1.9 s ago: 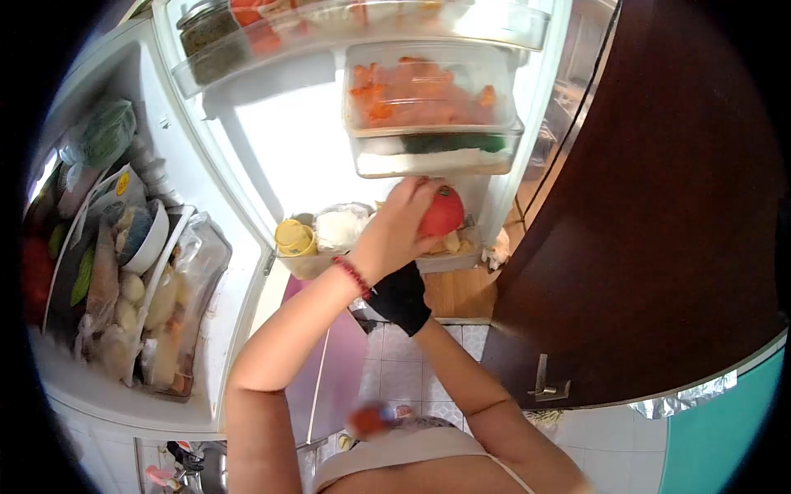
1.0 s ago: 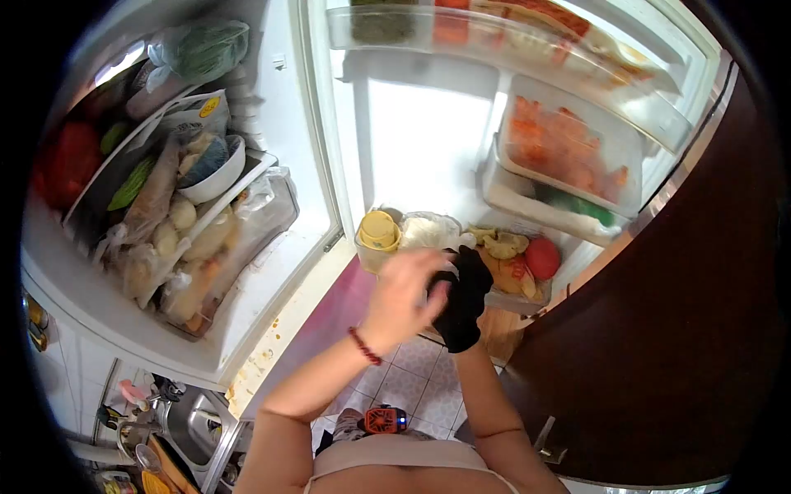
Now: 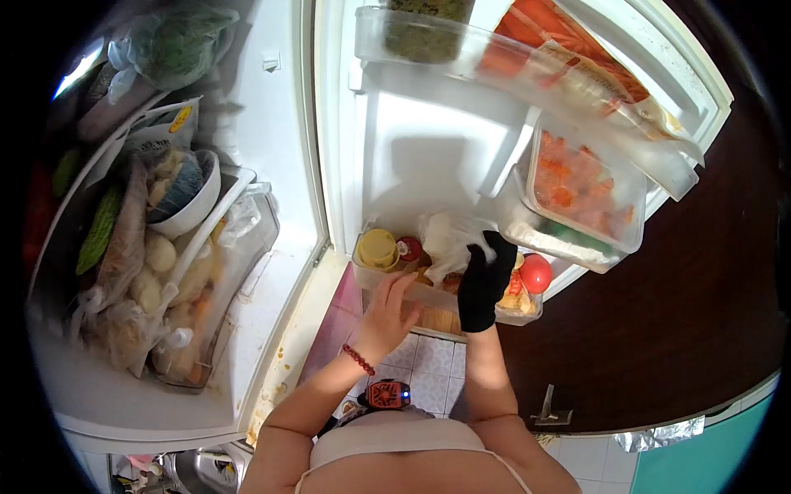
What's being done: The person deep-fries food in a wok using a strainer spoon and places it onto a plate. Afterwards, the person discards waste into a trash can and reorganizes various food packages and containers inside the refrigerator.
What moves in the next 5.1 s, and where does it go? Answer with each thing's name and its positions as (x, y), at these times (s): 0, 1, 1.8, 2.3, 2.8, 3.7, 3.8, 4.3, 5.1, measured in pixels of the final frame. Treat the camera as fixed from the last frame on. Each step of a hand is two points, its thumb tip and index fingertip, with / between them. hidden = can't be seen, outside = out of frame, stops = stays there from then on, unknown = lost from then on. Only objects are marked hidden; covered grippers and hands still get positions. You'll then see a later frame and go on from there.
clear bag of white food: (452, 241) (272, 320) (269, 300) stops
stack of yellow cups: (377, 249) (377, 249) (377, 249) (373, 247) (375, 238) outside outside outside outside
left hand: (416, 307)/(411, 275) (263, 302)/(256, 291) (361, 274)/(351, 237) (377, 284)/(356, 273) (378, 287)/(360, 279) (480, 468)/(497, 470) outside outside outside/(536, 490)
right hand: (470, 248)/(487, 234) (430, 302)/(434, 285) (445, 275)/(450, 256) (365, 257)/(395, 209) (369, 250)/(397, 209) outside outside outside outside

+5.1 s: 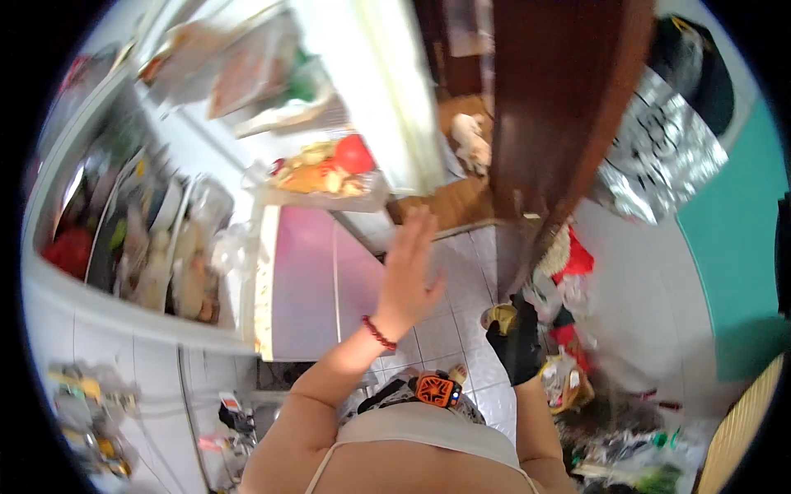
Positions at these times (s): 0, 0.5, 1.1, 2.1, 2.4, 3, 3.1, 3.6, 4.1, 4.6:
stack of yellow cups: (499, 320) (451, 389) (459, 451) (568, 415) (563, 397) (560, 395) (564, 402) (556, 398) (552, 386) (547, 385)
pink refrigerator door: (315, 86) (315, 131) (184, 216) (273, 240) (273, 240) (273, 240) (273, 240) hidden hidden hidden
left hand: (437, 267)/(434, 219) (361, 316)/(322, 277) (284, 367)/(237, 345) (551, 425)/(559, 409) (531, 421)/(532, 411) (530, 426)/(537, 416) (531, 423)/(537, 416) (527, 386)/(530, 383) (536, 377)/(538, 371) (555, 377)/(555, 377)
right hand: (497, 327)/(515, 298) (453, 391)/(472, 366) (453, 450)/(477, 435) (564, 417)/(575, 416) (558, 398)/(568, 396) (553, 395)/(567, 391) (556, 402)/(570, 400) (549, 397)/(565, 394) (545, 384)/(558, 379) (569, 404)/(575, 404)

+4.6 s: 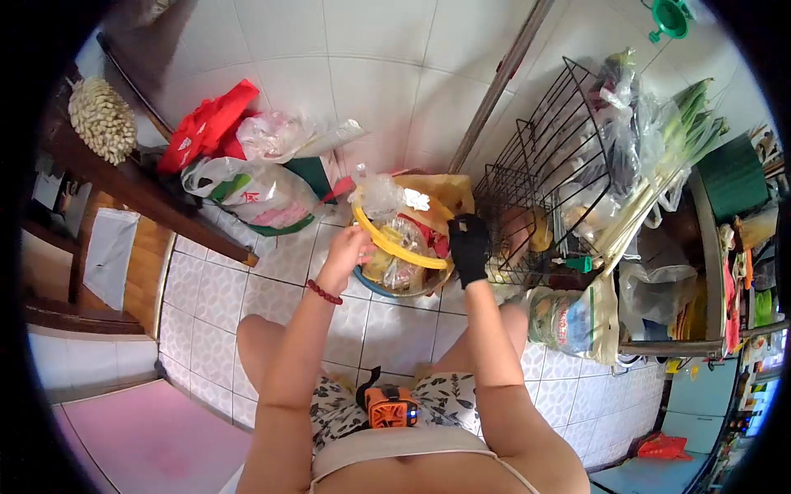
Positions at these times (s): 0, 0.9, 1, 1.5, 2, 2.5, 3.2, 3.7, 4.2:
yellow trash can rim: (405, 237) (407, 229) (410, 226) (408, 228) (444, 173) (431, 200) (421, 215) (389, 264) (385, 209)
blue trash can: (402, 257) (402, 257) (402, 257) (402, 257) (402, 257) (402, 257) (398, 252) (371, 303) (362, 302)
crumpled clear plastic bag: (374, 193) (374, 193) (374, 193) (374, 193) (376, 173) (366, 185) (392, 201) stops
left hand: (365, 229)/(373, 229) (365, 240)/(367, 230) (363, 236)/(368, 223) (402, 257)/(403, 234) (401, 259)/(403, 241) (393, 263)/(395, 247) (359, 275)/(365, 274) (348, 344)/(351, 342) (337, 237)/(341, 219)
right hand: (451, 227)/(459, 217) (426, 220)/(428, 211) (415, 227)/(410, 219) (415, 228)/(407, 245) (438, 204)/(433, 185) (395, 199)/(386, 176) (408, 249)/(404, 218) (382, 292)/(376, 255) (380, 319)/(363, 274)

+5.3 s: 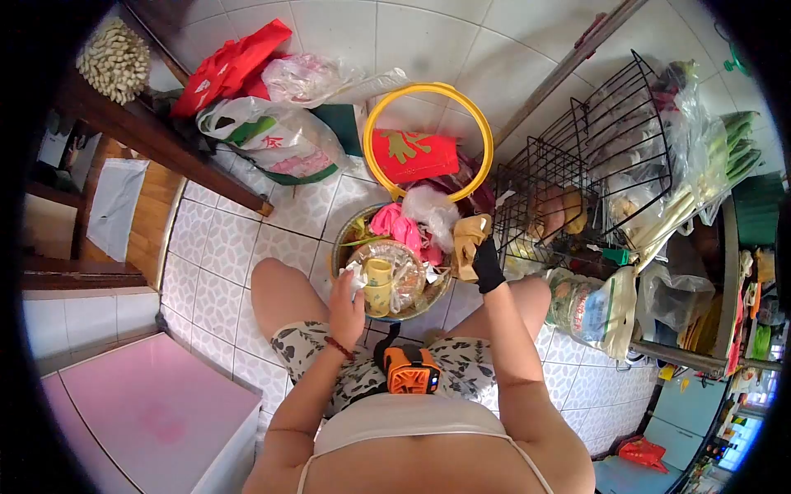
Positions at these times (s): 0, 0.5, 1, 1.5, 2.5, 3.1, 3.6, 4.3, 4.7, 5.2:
stack of yellow cups: (377, 284) (377, 284) (377, 284) (377, 284) (406, 277) (409, 243) (413, 241) (419, 238) stops
crumpled white tissue: (355, 277) (355, 279) (355, 278) (356, 279) (352, 226) (368, 225) (368, 225) (352, 243) stops
crumpled clear plastic bag: (431, 210) (393, 215) (389, 219) (385, 228) (390, 223) stops
left hand: (359, 292)/(349, 272) (361, 295)/(356, 279) (363, 295)/(357, 279) (355, 293)/(351, 278) (346, 237)/(346, 221) (353, 256)/(366, 242) (340, 256)/(348, 243) (335, 266)/(338, 249) (338, 273)/(338, 258) (319, 276)/(315, 268)
right hand: (468, 234)/(464, 225) (419, 220)/(418, 216) (398, 239)/(398, 235) (386, 229)/(387, 226) (406, 306)/(401, 255) (412, 244)/(390, 233) (397, 232)/(391, 226) (364, 239)/(360, 233) (433, 156)/(450, 138) (442, 208)/(448, 194)

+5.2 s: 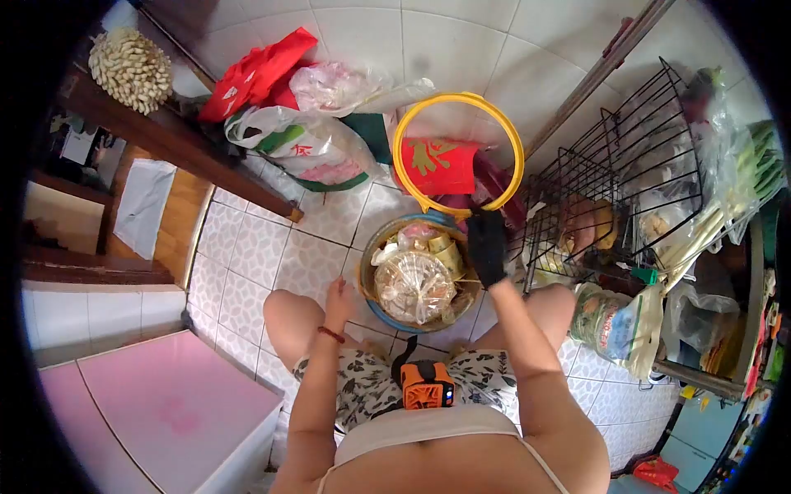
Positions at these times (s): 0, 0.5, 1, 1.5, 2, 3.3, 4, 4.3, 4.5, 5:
yellow trash can rim: (459, 154) (459, 154) (459, 154) (459, 154) (459, 154) (459, 154) (459, 154) (424, 162) (379, 214) (359, 253)
blue trash can: (418, 273) (418, 273) (418, 273) (418, 273) (423, 270) (341, 256) (355, 268) (355, 268) (355, 268) (360, 258)
orange trash bag: (418, 274) (419, 274) (426, 276) (424, 272) (414, 277) (500, 288) (460, 284) stops
left hand: (347, 284)/(343, 277) (350, 256)/(350, 260) (379, 273)/(379, 270) (410, 298)/(408, 288) (386, 312)/(387, 308) (294, 276)/(293, 277) (435, 183)/(441, 152) (499, 149)/(477, 136) (437, 199)/(417, 196) (361, 298)/(373, 290)
right hand: (471, 221)/(478, 207) (479, 285)/(472, 287) (493, 291)/(486, 285) (420, 285)/(419, 271) (419, 265)/(411, 253) (573, 253)/(579, 217) (487, 269)/(476, 259) (474, 273)/(465, 264) (479, 274)/(468, 264) (480, 277)/(468, 266)

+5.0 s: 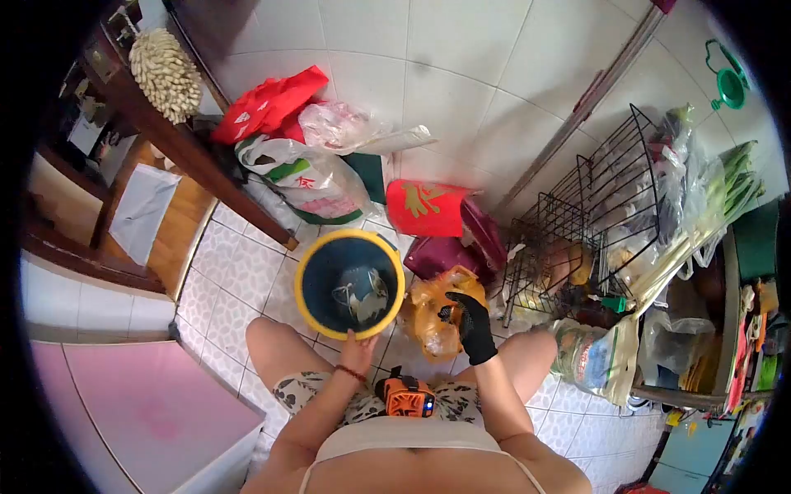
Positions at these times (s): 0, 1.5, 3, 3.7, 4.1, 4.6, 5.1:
yellow trash can rim: (350, 284) (337, 240) stops
blue trash can: (350, 288) (339, 243) stops
orange trash bag: (441, 312) (461, 271) (453, 257) (453, 254) (451, 243) (456, 239) (456, 239)
left hand: (350, 325)/(360, 319) (428, 225)/(436, 223) (427, 230)/(425, 227) (427, 237)/(415, 215) (424, 230)/(416, 206) (365, 421)/(373, 429) outside
right hand: (460, 307)/(449, 298) (514, 251)/(509, 242) (470, 255)/(484, 258) (480, 264)/(492, 244) (457, 253)/(459, 231) (457, 335)/(451, 304) (580, 432)/(571, 355)

